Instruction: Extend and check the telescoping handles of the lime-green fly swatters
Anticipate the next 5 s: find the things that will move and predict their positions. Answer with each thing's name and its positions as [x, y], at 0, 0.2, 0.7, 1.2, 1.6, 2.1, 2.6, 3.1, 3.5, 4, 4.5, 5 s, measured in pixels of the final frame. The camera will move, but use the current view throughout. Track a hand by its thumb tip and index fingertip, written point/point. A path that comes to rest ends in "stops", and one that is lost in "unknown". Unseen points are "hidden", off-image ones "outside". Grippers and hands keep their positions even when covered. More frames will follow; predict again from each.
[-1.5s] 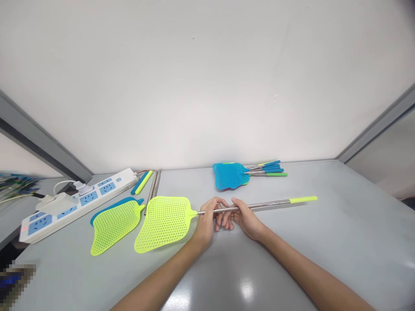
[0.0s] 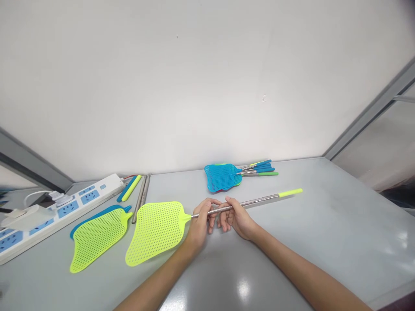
lime-green telescoping fly swatter: [216, 211] [216, 211] [217, 212] [219, 212] [218, 213] [218, 213] [217, 213] [216, 211] [216, 213] [216, 212] [212, 209] [224, 213]
left hand: [211, 203]/[222, 203] [211, 203]/[221, 204] [210, 203]/[216, 208] [209, 205]/[212, 218] [209, 206]/[211, 219] [208, 206]/[211, 219] [208, 205]/[211, 220] [208, 206]/[212, 220] [208, 205]/[213, 220] [208, 206]/[213, 219] [198, 202]/[207, 213] [219, 210]/[227, 228]
right hand: [227, 197]/[212, 214] [227, 198]/[212, 215] [226, 199]/[213, 215] [226, 201]/[215, 215] [225, 201]/[218, 216] [225, 201]/[215, 214] [224, 201]/[216, 214] [225, 201]/[216, 213] [224, 200]/[216, 212] [225, 199]/[216, 212] [231, 191]/[224, 204] [239, 185]/[244, 200]

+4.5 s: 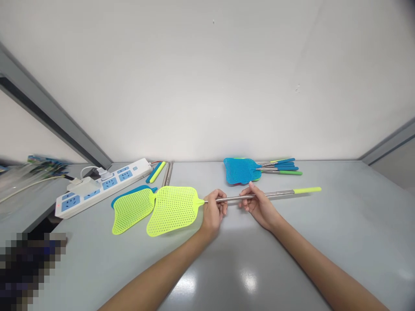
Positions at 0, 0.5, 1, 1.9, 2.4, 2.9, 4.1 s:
lime-green telescoping fly swatter: [231, 199] [242, 204] [244, 210] [240, 207] [241, 209] [241, 206] [239, 200]
left hand: [217, 190]/[225, 202] [238, 200]/[244, 218] [244, 207]/[250, 224] [236, 202]/[244, 223] [236, 203]/[244, 225] [235, 201]/[242, 222] [220, 189]/[230, 204]
right hand: [251, 183]/[243, 195] [260, 179]/[263, 194] [262, 180]/[265, 199] [258, 188]/[263, 209] [255, 191]/[258, 214] [252, 190]/[253, 214] [255, 188]/[252, 206]

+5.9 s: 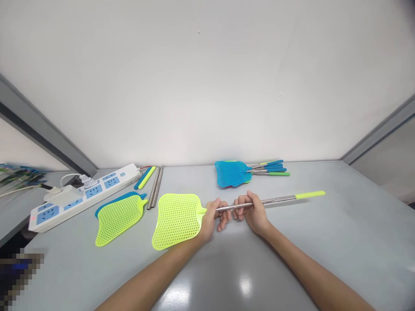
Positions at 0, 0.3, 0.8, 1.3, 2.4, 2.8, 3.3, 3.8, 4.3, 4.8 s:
left hand: [220, 198]/[230, 219] [220, 199]/[226, 221] [220, 201]/[221, 221] [223, 199]/[227, 222] [222, 198]/[222, 215] [222, 198]/[222, 216] [225, 198]/[231, 216] [223, 197]/[229, 215] [222, 196]/[229, 213] [221, 194]/[228, 211]
right hand: [247, 191]/[243, 214] [246, 192]/[246, 215] [243, 196]/[242, 219] [241, 193]/[239, 216] [240, 191]/[238, 211] [236, 193]/[237, 212] [237, 191]/[237, 209] [237, 191]/[236, 206] stops

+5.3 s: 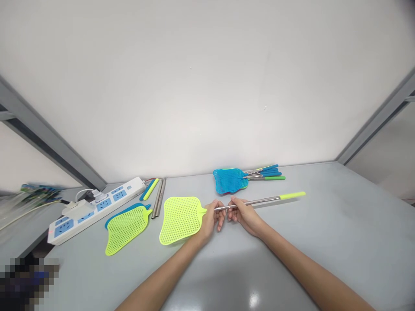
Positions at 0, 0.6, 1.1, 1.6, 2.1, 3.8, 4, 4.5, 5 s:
lime-green telescoping fly swatter: [229, 206] [228, 207] [229, 208] [228, 207] [228, 207] [232, 217] [231, 219] [236, 213] [227, 203]
right hand: [233, 196]/[230, 210] [232, 197]/[232, 210] [232, 198]/[232, 209] [233, 198]/[235, 207] [233, 198]/[235, 207] [233, 204]/[242, 233] [232, 206]/[241, 238] [233, 203]/[240, 230] [245, 192]/[250, 210]

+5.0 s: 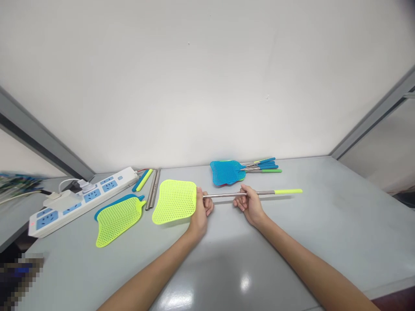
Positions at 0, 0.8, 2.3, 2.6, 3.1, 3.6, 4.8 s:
left hand: [200, 189]/[206, 208] [206, 190]/[211, 208] [213, 191]/[219, 210] [212, 191]/[220, 209] [212, 191]/[219, 207] [209, 191]/[212, 205] [196, 191]/[206, 197]
right hand: [243, 185]/[247, 203] [242, 187]/[247, 207] [238, 187]/[238, 208] [238, 187]/[244, 206] [237, 188]/[242, 207] [235, 190]/[238, 208] [246, 184]/[246, 202]

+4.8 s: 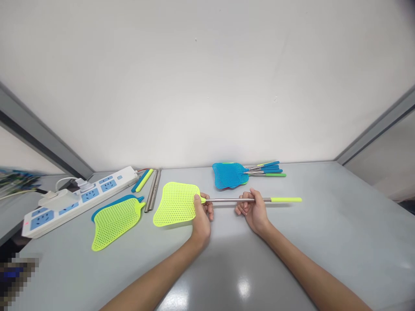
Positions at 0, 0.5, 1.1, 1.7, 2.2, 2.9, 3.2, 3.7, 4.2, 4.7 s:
lime-green telescoping fly swatter: [226, 200] [228, 201] [231, 204] [233, 207] [230, 205] [222, 198] [219, 198] [220, 198] [222, 198] [223, 201]
left hand: [197, 194]/[208, 200] [204, 195]/[215, 209] [212, 195]/[221, 212] [219, 197]/[225, 216] [221, 197]/[225, 217] [212, 193]/[211, 207] [201, 192]/[209, 199] [208, 192]/[208, 210] [214, 194]/[211, 212] [218, 195]/[216, 216]
right hand: [250, 188]/[250, 207] [251, 190]/[251, 209] [236, 197]/[244, 217] [233, 200]/[235, 227] [232, 198]/[231, 223] [241, 190]/[246, 208] [247, 187]/[253, 206] stops

